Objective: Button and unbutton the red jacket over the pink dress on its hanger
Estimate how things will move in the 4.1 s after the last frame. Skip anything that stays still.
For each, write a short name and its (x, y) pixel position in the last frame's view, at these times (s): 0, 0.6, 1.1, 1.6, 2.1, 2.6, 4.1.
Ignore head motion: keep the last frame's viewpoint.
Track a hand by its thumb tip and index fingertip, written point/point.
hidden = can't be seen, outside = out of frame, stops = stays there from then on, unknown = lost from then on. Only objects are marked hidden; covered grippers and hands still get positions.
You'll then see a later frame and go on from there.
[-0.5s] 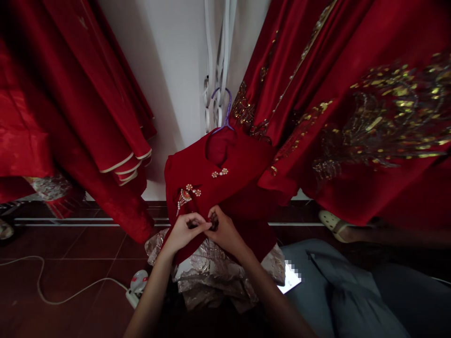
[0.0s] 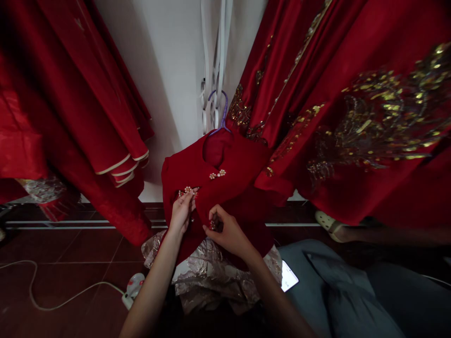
red jacket with floral clasps: (214, 194) (215, 194) (215, 195) (218, 198) (217, 198) (216, 172) (167, 220)
left hand: (195, 191)/(198, 188) (199, 186)/(209, 187) (194, 192)/(201, 187) (222, 177)/(221, 174) (221, 178)/(219, 180) (189, 165)/(194, 149) (182, 157)/(184, 158)
right hand: (209, 230)/(212, 222) (218, 233)/(220, 225) (214, 238)/(218, 228) (232, 247)/(237, 236) (235, 213)/(235, 207) (227, 158)/(242, 153) (268, 153)/(265, 152)

